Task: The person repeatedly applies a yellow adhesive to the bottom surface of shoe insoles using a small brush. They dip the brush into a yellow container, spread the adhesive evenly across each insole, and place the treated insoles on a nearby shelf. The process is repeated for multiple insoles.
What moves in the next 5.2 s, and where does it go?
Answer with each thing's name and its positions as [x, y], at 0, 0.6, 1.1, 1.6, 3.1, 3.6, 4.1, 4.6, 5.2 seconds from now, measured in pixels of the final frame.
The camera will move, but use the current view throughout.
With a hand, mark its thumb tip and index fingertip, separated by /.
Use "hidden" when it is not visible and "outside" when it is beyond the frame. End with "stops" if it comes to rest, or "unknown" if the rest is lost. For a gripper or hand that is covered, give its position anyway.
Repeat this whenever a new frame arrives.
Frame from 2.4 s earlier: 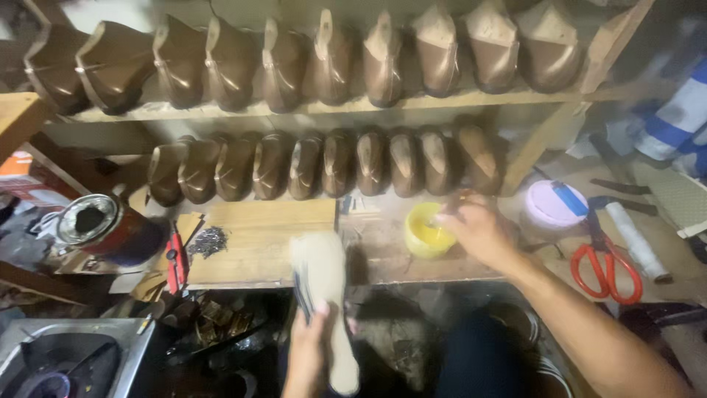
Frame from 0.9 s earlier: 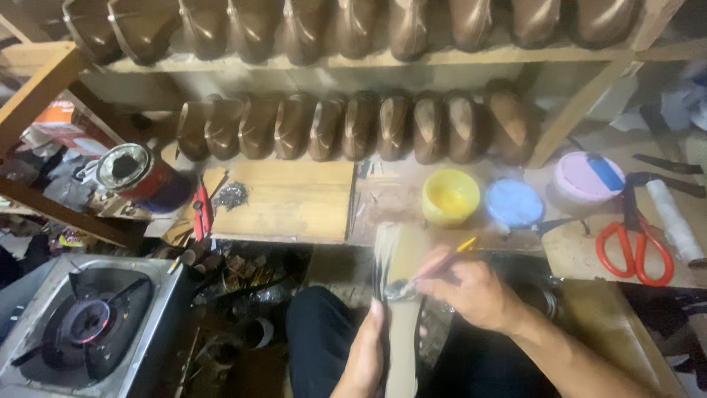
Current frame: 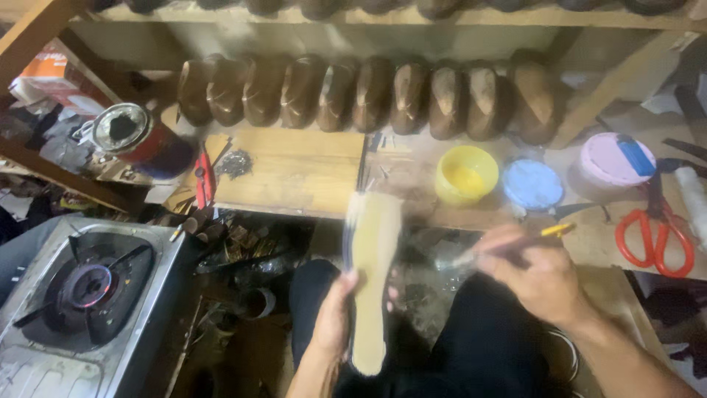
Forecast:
small glue brush with yellow tip: [508, 245] [468, 222] [463, 249] [488, 239] [535, 237] [474, 285] [439, 310] [447, 312] [448, 298]
beige insole: [372, 282] [388, 278] [393, 281] [405, 263] [412, 294] [400, 276] [392, 234] [398, 230] [402, 229]
stack of beige insoles: [352, 260] [371, 253] [379, 250] [389, 232] [386, 280] [374, 280] [362, 213] [366, 200] [426, 258]
left hand: [353, 272]/[382, 263] [369, 269]/[391, 256] [377, 265]/[400, 254] [388, 247]/[412, 240] [392, 292]/[413, 275] [384, 265]/[404, 249] [373, 237]/[383, 209] [378, 238]/[390, 221] [404, 285]/[392, 254]
right hand: [483, 263]/[479, 257] [451, 236]/[446, 229] [449, 268]/[443, 258] [452, 256]/[453, 241] [490, 242]/[486, 236] [454, 294]/[455, 280] [435, 319]/[442, 283] [435, 316]/[443, 286] [434, 302]/[443, 275]

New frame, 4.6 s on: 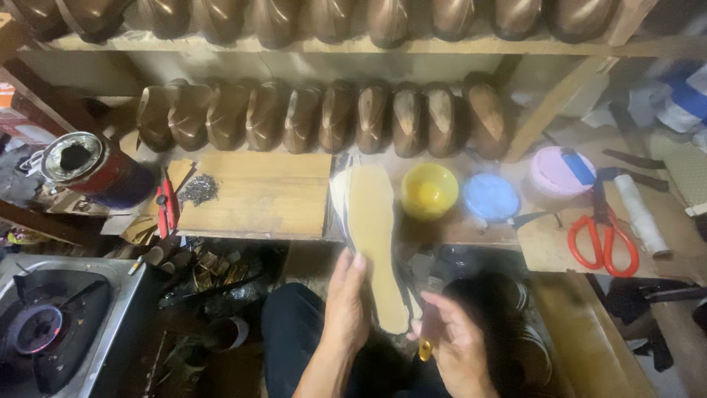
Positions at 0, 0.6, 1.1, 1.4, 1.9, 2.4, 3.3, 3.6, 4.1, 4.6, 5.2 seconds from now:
small glue brush with yellow tip: [429, 323] [428, 310] [431, 304] [437, 303] [450, 311] [454, 324] [443, 330] [391, 331] [497, 217] [431, 193] [448, 216]
beige insole: [378, 248] [382, 247] [344, 254] [235, 304] [266, 269] hidden hidden hidden hidden hidden hidden
beige insole: hidden hidden [388, 252] [387, 248] [397, 258] [403, 281] [386, 276] [315, 296] [337, 333] [336, 314] [363, 314]
stack of beige insoles: [347, 221] [405, 273] [392, 258] [387, 252] [397, 262] [403, 284] [386, 279] [322, 285] [332, 333] [321, 310] [347, 302]
left hand: [360, 256]/[370, 240] [387, 300]/[374, 271] [355, 322]/[350, 304] [256, 356]/[250, 345] [263, 282]/[261, 271] [264, 217]/[268, 214] [286, 289]/[291, 280] [308, 302]/[318, 278] [333, 341]/[348, 317] [311, 316]/[342, 304] [340, 316]/[363, 298]
right hand: [417, 327]/[423, 298] [416, 314]/[422, 287] [421, 309]/[427, 282] [431, 308]/[433, 285] [444, 323]/[449, 301] [444, 326]/[438, 310] [423, 351]/[438, 330] [385, 369]/[383, 337] [483, 221]/[474, 221] [418, 198]/[423, 200] [440, 223]/[431, 221]

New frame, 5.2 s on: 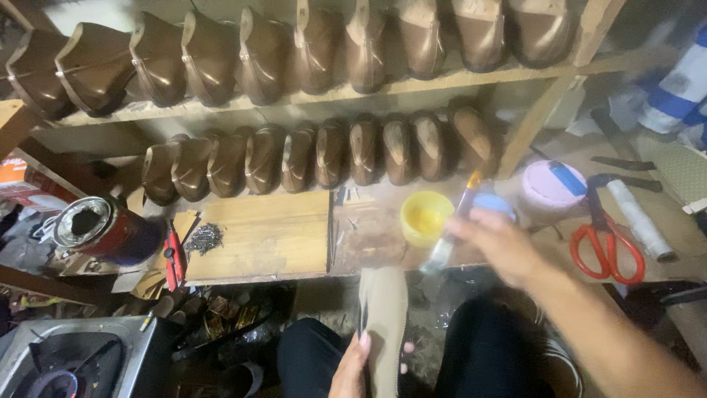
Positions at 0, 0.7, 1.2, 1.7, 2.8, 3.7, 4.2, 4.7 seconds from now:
small glue brush with yellow tip: [455, 221] [414, 310] [399, 390] [446, 194] [429, 278] [445, 190] [468, 197] [435, 270]
beige insole: [384, 332] [398, 329] [362, 308] [354, 330] [382, 331] [379, 335] [374, 337] [390, 302]
stack of beige insoles: [367, 321] [379, 309] [334, 278] [326, 298] [354, 302] [348, 310] [345, 315] [358, 277]
left hand: [362, 335]/[382, 316] [346, 316]/[397, 305] [334, 294]/[366, 275] [329, 314]/[354, 296] [362, 326]/[375, 303] [356, 325]/[365, 301] [357, 342]/[360, 309] [369, 307]/[375, 275]
right hand: [448, 228]/[439, 228] [405, 334]/[405, 326] outside/[395, 391] [435, 199]/[458, 209] [417, 298]/[414, 291] [434, 200]/[453, 208] [459, 212]/[473, 213] [432, 283]/[423, 283]

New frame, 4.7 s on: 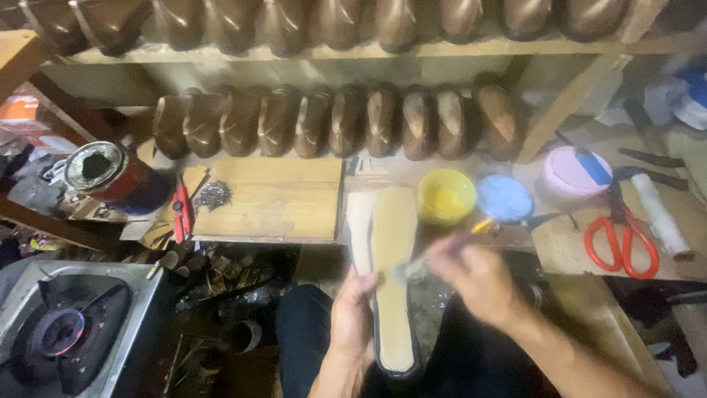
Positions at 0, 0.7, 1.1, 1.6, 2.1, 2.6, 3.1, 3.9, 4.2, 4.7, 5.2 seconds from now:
small glue brush with yellow tip: [442, 250] [436, 334] [461, 303] [453, 354] [440, 305] [438, 290] [433, 281] [445, 276] [462, 287] [487, 288] [508, 288]
beige insole: [393, 276] [382, 265] [393, 267] [385, 262] [376, 246] [369, 234] [385, 221] [263, 302] [269, 263] hidden hidden
stack of beige insoles: [363, 249] [351, 241] [360, 241] [351, 238] [337, 227] [333, 213] [408, 257] [389, 228] [408, 237] [421, 247] [431, 256]
left hand: [373, 279]/[381, 248] [366, 261]/[373, 235] [372, 264]/[380, 235] [366, 266]/[371, 230] [359, 252]/[354, 216] [348, 242]/[369, 224] [382, 285]/[385, 274] [273, 345]/[270, 333] [263, 266]/[260, 258] [242, 207]/[243, 206] [256, 217]/[260, 217]
right hand: [438, 262]/[429, 262] [427, 354]/[421, 335] [436, 317]/[437, 297] [443, 364]/[441, 345] [431, 319]/[430, 279] [429, 302]/[434, 264] [435, 286]/[438, 251] [439, 289]/[446, 257] [455, 298]/[457, 266] unknown

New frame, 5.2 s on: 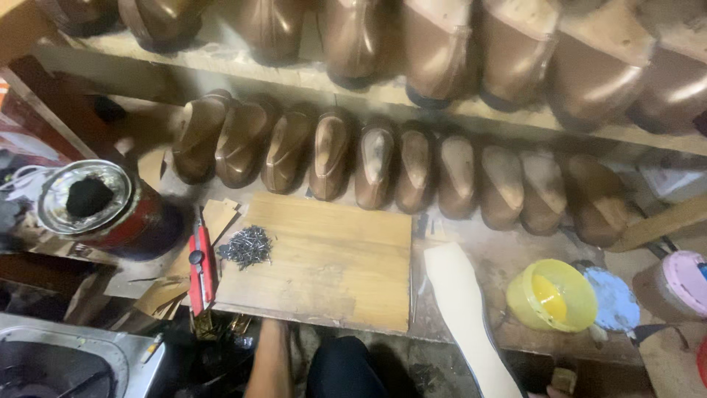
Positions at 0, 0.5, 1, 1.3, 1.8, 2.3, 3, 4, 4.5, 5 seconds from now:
small glue brush with yellow tip: [563, 381] outside [582, 296] [560, 259] [602, 288] [576, 355] [540, 389] outside [597, 382] [616, 388]
stack of beige insoles: [468, 323] [379, 385] outside outside outside outside outside outside outside outside
left hand: [275, 254]/[276, 251] [360, 388]/[351, 348] outside/[381, 371] [409, 389]/[403, 350] outside/[426, 353] outside/[485, 364] outside/[508, 367] outside/[462, 338] outside/[439, 354] outside/[478, 373]
right hand: [515, 397]/[513, 368] outside [574, 306]/[573, 306] [551, 269]/[564, 276] [592, 299]/[610, 316] [558, 381]/[555, 351] outside/[518, 394] outside outside/[567, 388] outside/[588, 381]

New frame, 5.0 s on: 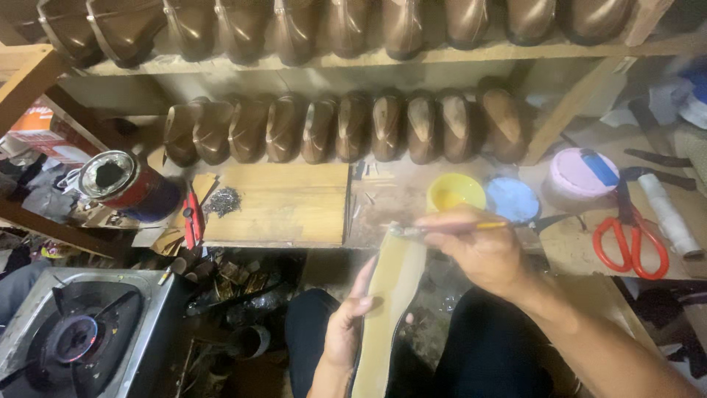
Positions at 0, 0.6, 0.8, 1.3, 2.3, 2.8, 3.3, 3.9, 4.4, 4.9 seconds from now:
small glue brush with yellow tip: [447, 228] [455, 251] [492, 188] [494, 168] [458, 240] [481, 179] [518, 179] [441, 288] [438, 343] [447, 313]
stack of beige insoles: [386, 312] [378, 304] [373, 303] [372, 305] [399, 295] [380, 304] [377, 302] [378, 275] [362, 265] [385, 277]
left hand: [368, 299]/[384, 254] [362, 290]/[373, 249] [353, 289]/[365, 252] [353, 285]/[364, 250] [380, 274]/[393, 235] [352, 275]/[368, 243] [356, 287]/[361, 250] [353, 262]/[362, 229] [344, 258]/[340, 221] [363, 268]/[364, 228]
right hand: [430, 244]/[427, 226] [442, 271]/[430, 262] [469, 206]/[474, 205] [482, 181]/[504, 195] [436, 257]/[432, 252] [468, 187]/[484, 191] [499, 191]/[509, 194] [427, 303]/[426, 295] [412, 353]/[417, 337] [414, 320]/[419, 307]

